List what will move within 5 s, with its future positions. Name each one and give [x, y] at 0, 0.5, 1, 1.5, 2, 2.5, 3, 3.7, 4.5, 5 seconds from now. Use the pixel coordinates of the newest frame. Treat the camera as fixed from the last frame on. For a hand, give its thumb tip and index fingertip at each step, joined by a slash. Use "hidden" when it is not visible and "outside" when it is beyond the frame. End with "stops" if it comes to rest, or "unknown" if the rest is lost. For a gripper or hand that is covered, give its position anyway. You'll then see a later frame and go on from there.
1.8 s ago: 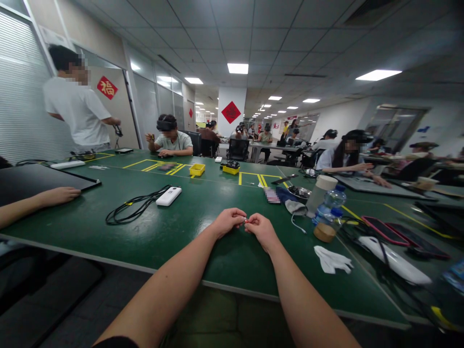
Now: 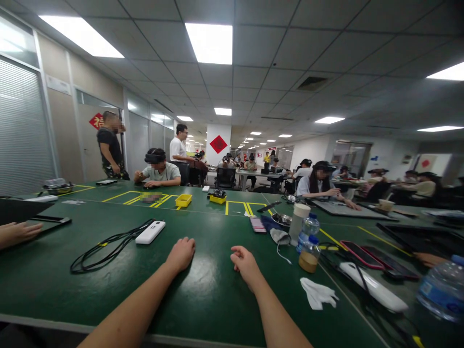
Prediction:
left hand: [194, 248]/[194, 250] [162, 248]/[160, 251] [162, 246]/[163, 250] [236, 262]/[240, 262] [230, 265]/[238, 261] [228, 263]/[232, 263] [228, 260]/[232, 257] [227, 261]/[233, 257] [229, 259]/[235, 256] [231, 259]/[235, 256]
right hand: [233, 256]/[231, 251] [232, 258]/[230, 257] [232, 258]/[229, 257] [242, 260]/[237, 262] [238, 265]/[233, 262] [237, 265]/[232, 261] [236, 262]/[234, 262] [238, 258]/[234, 255] stops

